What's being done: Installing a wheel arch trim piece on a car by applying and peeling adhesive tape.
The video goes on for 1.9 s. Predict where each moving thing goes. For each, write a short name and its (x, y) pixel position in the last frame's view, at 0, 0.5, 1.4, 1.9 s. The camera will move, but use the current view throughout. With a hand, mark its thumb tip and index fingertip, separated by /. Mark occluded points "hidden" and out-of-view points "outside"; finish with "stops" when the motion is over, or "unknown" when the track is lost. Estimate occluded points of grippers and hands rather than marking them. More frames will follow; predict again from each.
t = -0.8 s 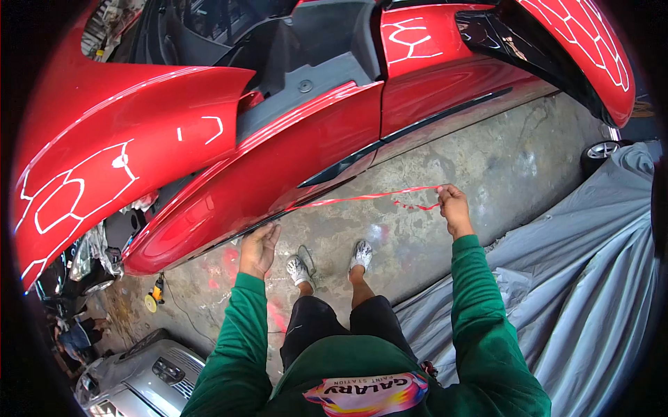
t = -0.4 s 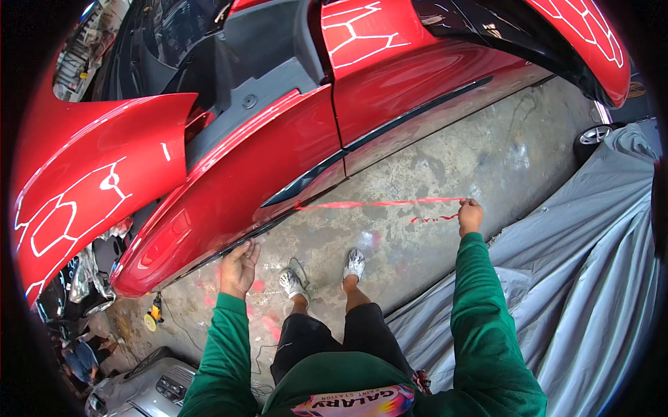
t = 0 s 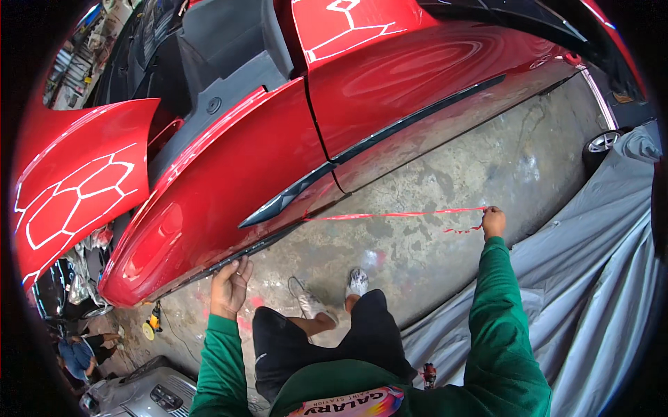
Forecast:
red tape backing strip: (407, 214) (342, 213) (381, 202) (394, 221)
left hand: (235, 264)/(232, 254) (240, 256)/(225, 227) (223, 248)/(218, 223) (234, 240)/(221, 212)
right hand: (487, 208)/(486, 211) (355, 221)/(355, 200) (409, 205)/(410, 205) (413, 222)/(416, 217)

